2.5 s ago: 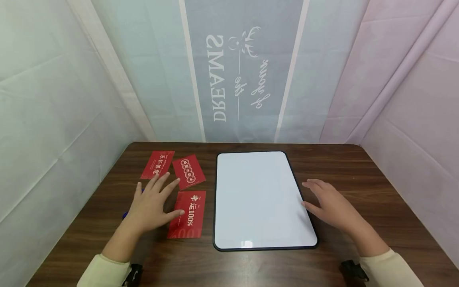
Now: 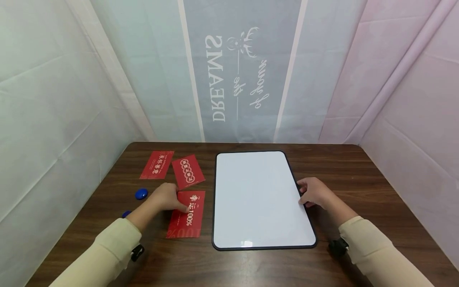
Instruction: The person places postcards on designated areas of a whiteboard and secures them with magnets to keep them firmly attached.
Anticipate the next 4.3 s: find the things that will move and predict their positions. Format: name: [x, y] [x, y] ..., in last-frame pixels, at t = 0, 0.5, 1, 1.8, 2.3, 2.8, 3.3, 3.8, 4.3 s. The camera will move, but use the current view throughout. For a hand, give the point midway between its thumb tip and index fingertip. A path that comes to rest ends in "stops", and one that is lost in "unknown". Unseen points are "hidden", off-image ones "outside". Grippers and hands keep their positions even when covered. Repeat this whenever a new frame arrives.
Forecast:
red postcard with 100% text: [187, 214] [186, 217] [187, 216] [186, 211] [187, 209] [190, 206] [203, 198] [214, 192] [225, 187]
left hand: [185, 205] [187, 205] [188, 203] [184, 191] [187, 186] [190, 182] [198, 178] [206, 173] [215, 170]

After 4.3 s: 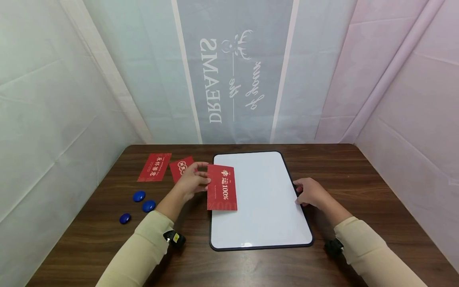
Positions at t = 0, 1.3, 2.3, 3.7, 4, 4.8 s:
red postcard with 100% text: [222, 187] [231, 177] stops
left hand: [212, 171] [223, 162] [222, 166] [215, 168] [207, 173] [173, 192]

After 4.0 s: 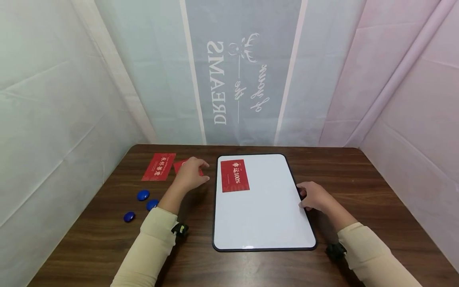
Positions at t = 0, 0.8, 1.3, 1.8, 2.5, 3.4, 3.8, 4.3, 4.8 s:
round blue magnet: [152, 205] [152, 205] [152, 205] [154, 207] [157, 207] [168, 200] [177, 194] [195, 188] [207, 182]
left hand: [211, 174] [178, 192] [161, 207] [159, 212] [159, 212] [174, 202] [184, 197] [202, 191] [214, 185]

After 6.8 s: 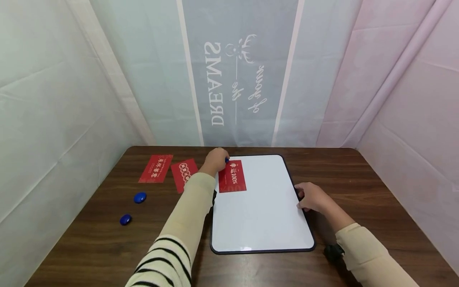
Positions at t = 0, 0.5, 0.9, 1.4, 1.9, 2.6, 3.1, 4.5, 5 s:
left hand: [231, 163] [230, 163] [229, 166] [226, 170] [226, 179] [217, 188] [207, 190] [169, 186] [171, 183]

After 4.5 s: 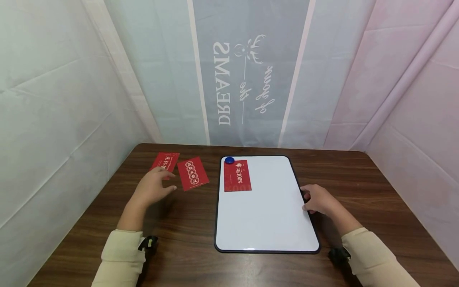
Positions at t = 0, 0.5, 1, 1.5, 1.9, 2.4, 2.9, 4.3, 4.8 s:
red postcard with circled characters: [193, 173] [193, 173] [193, 173] [193, 175] [190, 184] stops
left hand: [176, 184] [177, 181] [188, 184] [192, 191] [187, 198] [191, 189] [195, 178] [191, 171] [186, 167]

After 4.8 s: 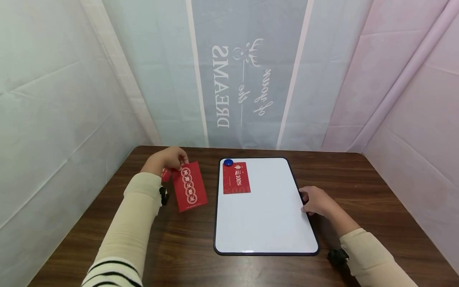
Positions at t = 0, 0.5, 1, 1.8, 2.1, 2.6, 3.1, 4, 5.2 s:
red postcard with circled characters: [189, 187] [195, 183] [207, 179] [227, 182] [231, 182] [243, 182] [250, 178] [264, 174] [271, 176]
left hand: [185, 169] [189, 166] [198, 164] [215, 169] [219, 171] [229, 173] [237, 172] [252, 173] [261, 181]

